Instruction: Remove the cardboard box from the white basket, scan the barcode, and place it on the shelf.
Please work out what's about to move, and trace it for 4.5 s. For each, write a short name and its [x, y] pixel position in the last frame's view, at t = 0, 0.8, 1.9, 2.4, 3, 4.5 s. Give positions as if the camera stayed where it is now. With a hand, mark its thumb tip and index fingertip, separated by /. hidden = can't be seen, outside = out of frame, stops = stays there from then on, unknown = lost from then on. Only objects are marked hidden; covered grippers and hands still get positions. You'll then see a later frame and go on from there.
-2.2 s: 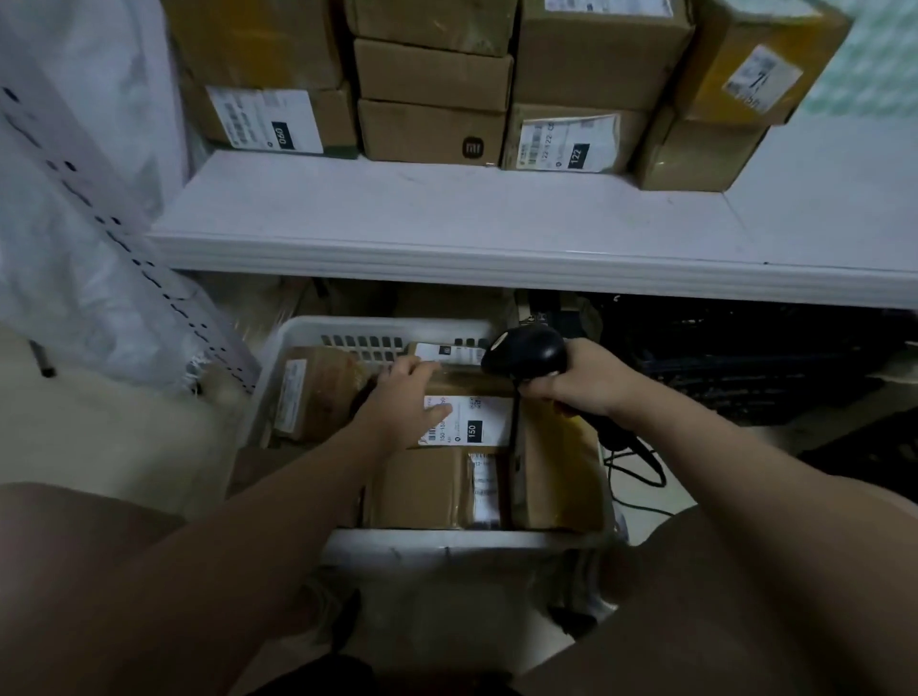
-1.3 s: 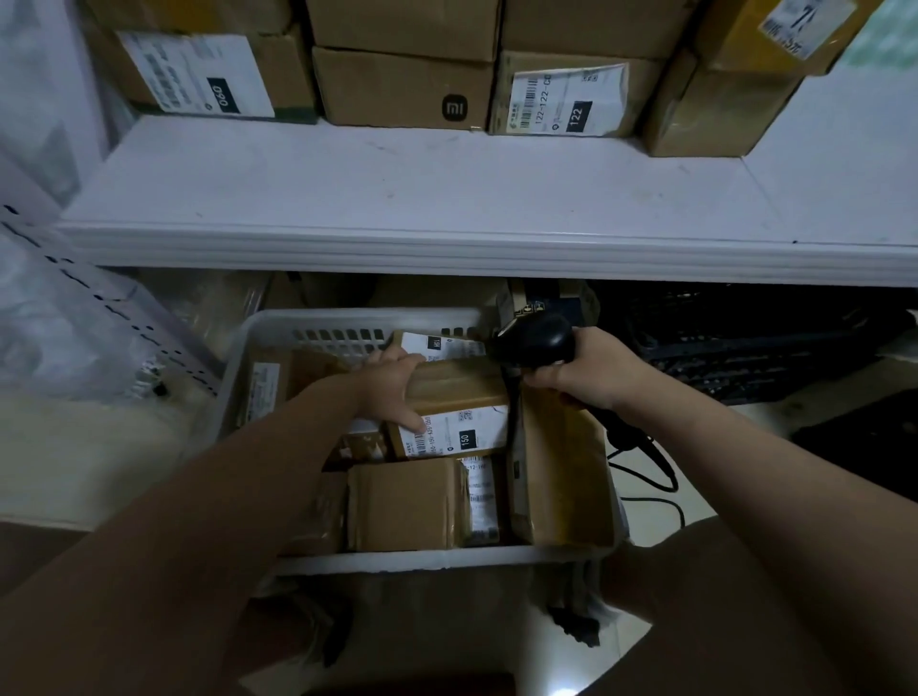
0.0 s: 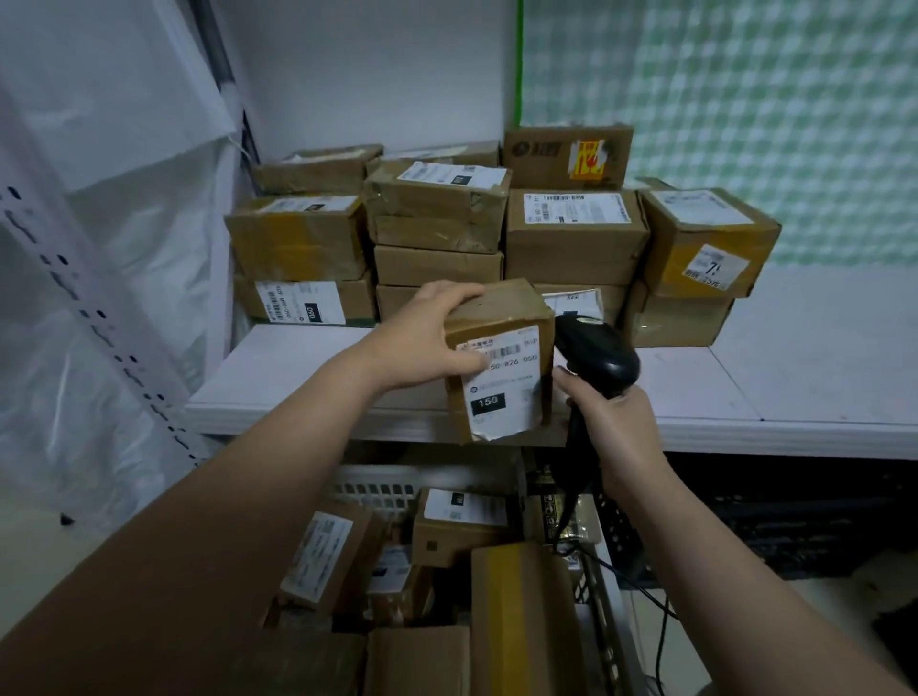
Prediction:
black handheld barcode scanner: [591, 380] [615, 390] [601, 401] [595, 284] [813, 83] [603, 422]
cardboard box with 150 label: [499, 359] [496, 339] [504, 351] [475, 279] [724, 78] [672, 156]
left hand: [490, 359]/[489, 287] [476, 295]/[462, 283] [510, 375]/[464, 275] [440, 263]/[418, 256] [600, 128]/[603, 78] [515, 392]/[508, 354]
right hand: [557, 370]/[559, 368] [578, 398]/[588, 399] [555, 411]/[559, 386] [537, 292]/[532, 270] [764, 42]/[760, 69] [567, 438]/[571, 443]

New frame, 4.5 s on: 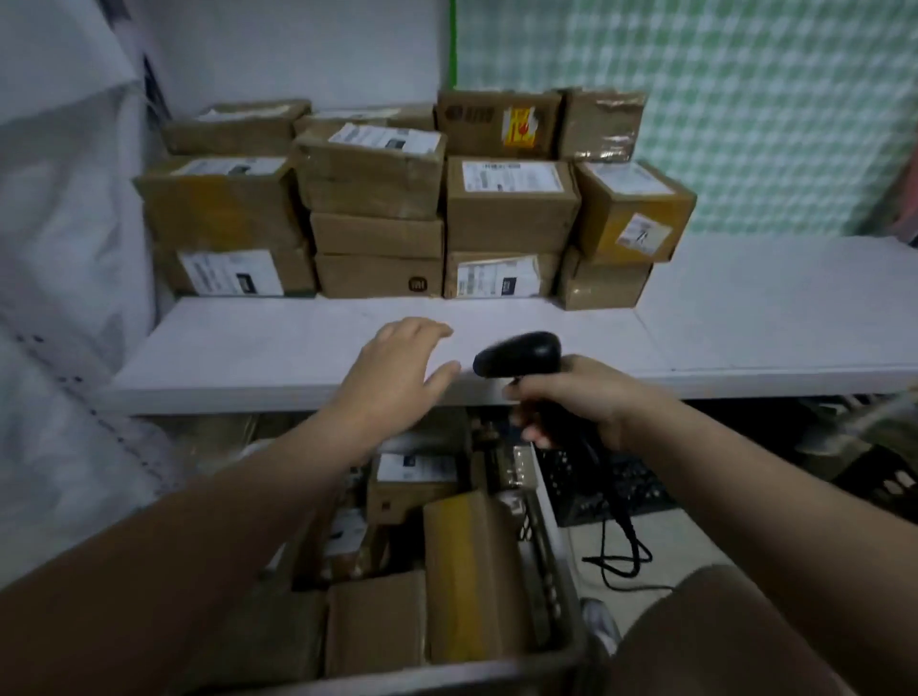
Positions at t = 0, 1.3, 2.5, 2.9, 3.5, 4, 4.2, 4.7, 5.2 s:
black handheld barcode scanner: [538, 380] [524, 427] [491, 367] [479, 371] [491, 359] [504, 359] [511, 360] [508, 370] [452, 271]
yellow-taped cardboard box with 102 label: [473, 577] [412, 497] [390, 337] [387, 362] [385, 305] [388, 303] [386, 303] [386, 306] [320, 224]
left hand: [458, 357]/[450, 322] [447, 475]/[399, 378] [364, 348]/[289, 291] [361, 364]/[342, 378] [385, 354]/[322, 286] [387, 351]/[323, 283] [384, 352]/[321, 285] [389, 356]/[321, 289] [309, 257]/[242, 229]
right hand: [506, 397]/[510, 401] [482, 441]/[485, 429] [459, 354]/[460, 342] [446, 361]/[435, 351] [451, 364]/[462, 378] [470, 363]/[476, 378] [476, 365]/[482, 378] [472, 383]/[476, 388] [415, 293]/[413, 262]

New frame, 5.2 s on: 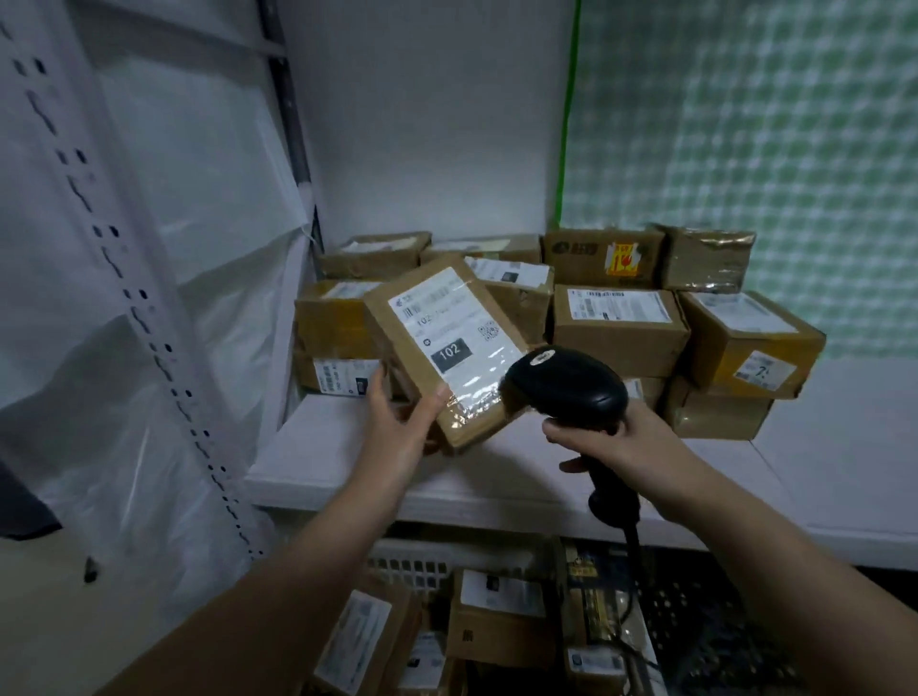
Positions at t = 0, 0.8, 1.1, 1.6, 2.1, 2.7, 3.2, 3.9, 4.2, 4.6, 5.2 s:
black handheld barcode scanner: [581, 412] [481, 272] [472, 271] [492, 361] [512, 620] [478, 673] [539, 456] [528, 439] [513, 451] [525, 442] [517, 448]
yellow-taped cardboard box with 102 label: [448, 349] [343, 256] [353, 251] [351, 260] stops
cardboard box with red-marked, handwritten label: outside outside outside outside outside outside [407, 422] [442, 434] [442, 436] [443, 447] [437, 420]
left hand: [447, 387]/[383, 352] [378, 274]/[345, 223] [388, 266]/[373, 224] [396, 364]/[380, 313] [382, 634]/[356, 574] outside/[404, 676] [384, 437]/[346, 382] [422, 427]/[412, 431] [422, 432]/[411, 417] [411, 443]/[407, 400] [419, 439]/[384, 381]
right hand: [543, 430]/[542, 400] [455, 276]/[469, 279] [448, 279]/[458, 269] [458, 371]/[471, 381] [483, 644]/[506, 654] outside [500, 457]/[503, 442] [499, 434]/[500, 430] [482, 451]/[480, 444] [486, 451]/[505, 417] [486, 450]/[487, 437]

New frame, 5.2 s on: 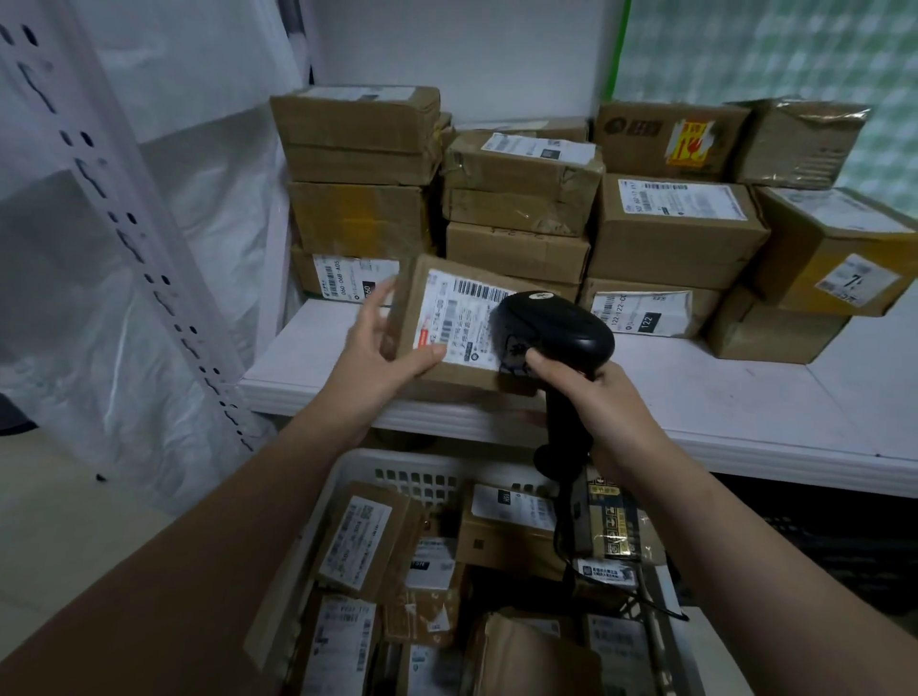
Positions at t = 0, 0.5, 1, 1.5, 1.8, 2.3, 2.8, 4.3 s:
black handheld barcode scanner: [561, 359] [538, 374] [566, 355] [572, 360] [570, 359] [565, 364] [495, 362] [610, 545]
cardboard box with red-marked, handwritten label: [462, 327] [464, 328] [451, 315] [446, 313] [447, 311] [452, 301] [370, 329] [301, 315]
small cardboard box with 15H label: [535, 657] [535, 657] [535, 657] [535, 657] [535, 657] [535, 657] [535, 657] [535, 683]
left hand: [441, 346]/[400, 278] [488, 390]/[416, 295] [473, 370]/[396, 281] [467, 367]/[389, 279] [466, 366]/[388, 279] [432, 328]/[396, 300] [436, 366]/[423, 332] outside/[537, 610]
right hand: [523, 360]/[523, 346] [502, 379]/[504, 355] [531, 360]/[537, 372] [537, 365]/[543, 385] [534, 365]/[539, 380] [531, 367]/[533, 365] [463, 362]/[471, 353] [571, 539]/[581, 540]

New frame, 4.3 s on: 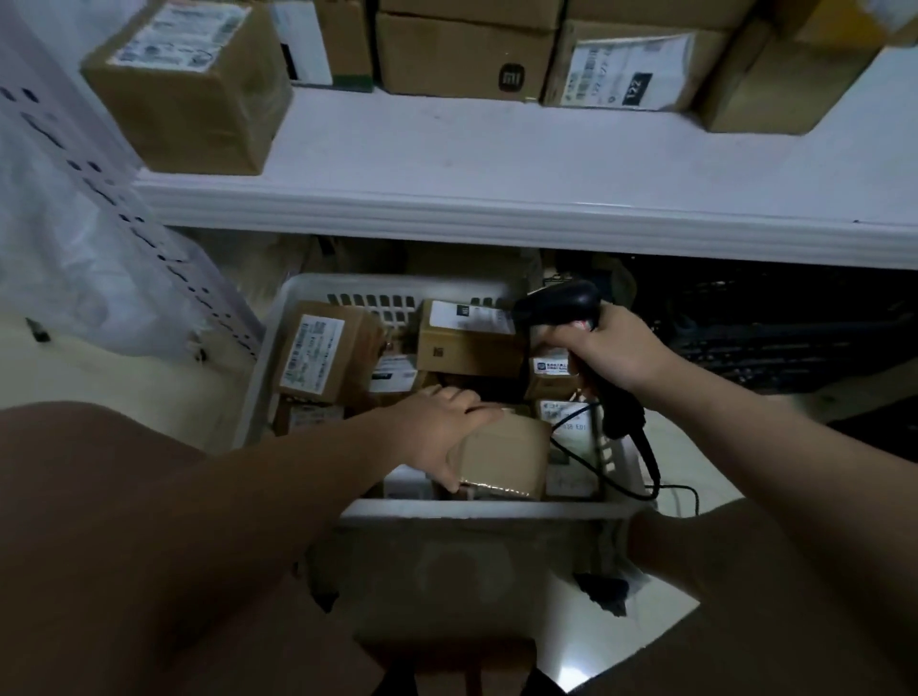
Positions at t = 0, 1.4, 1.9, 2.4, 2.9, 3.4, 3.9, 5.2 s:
black handheld barcode scanner: [577, 327] [586, 109] [587, 102] [583, 108] [502, 134] [536, 120] [590, 186] [578, 367]
small cardboard box with 15H label: [502, 453] [397, 81] [397, 84] [395, 82] [356, 117] [354, 69] [343, 56] [328, 50]
black-taped cardboard box with 010 label: [556, 327] [556, 327] [556, 327] [556, 327] [556, 327] [556, 327] [556, 327] [540, 378]
left hand: [459, 482]/[504, 402] [407, 153]/[365, 94] [410, 156]/[368, 97] [412, 155]/[370, 98] [375, 109]/[264, 78] [363, 54]/outside [363, 72]/outside [527, 381]/[498, 382]
right hand: [538, 326]/[548, 327] [545, 119]/[553, 169] [542, 111]/[545, 163] [543, 118]/[542, 165] [462, 130]/[466, 120] [499, 117]/[497, 119] [544, 187]/[555, 201] [581, 410]/[571, 394]

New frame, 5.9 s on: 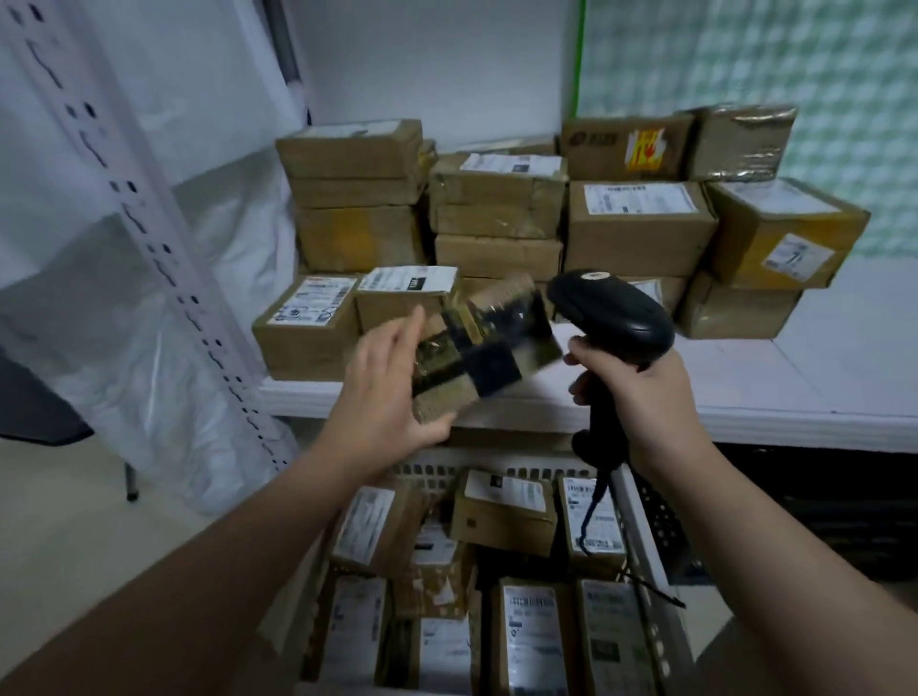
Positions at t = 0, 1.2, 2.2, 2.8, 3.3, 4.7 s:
black handheld barcode scanner: [610, 344] [598, 367] [590, 350] [580, 348] [580, 349] [611, 328]
black-taped cardboard box with 010 label: [480, 344] [492, 321] [508, 327] [469, 321] [470, 321] [521, 324]
left hand: [456, 413]/[422, 304] [474, 357]/[441, 316] [488, 355]/[454, 336] [471, 354]/[408, 295] [473, 360]/[410, 298] [511, 333]/[523, 290]
right hand: [570, 342]/[570, 338] [564, 350]/[572, 340] [560, 352]/[569, 341] [547, 349]/[558, 365] [550, 353]/[553, 358] [585, 311]/[591, 313]

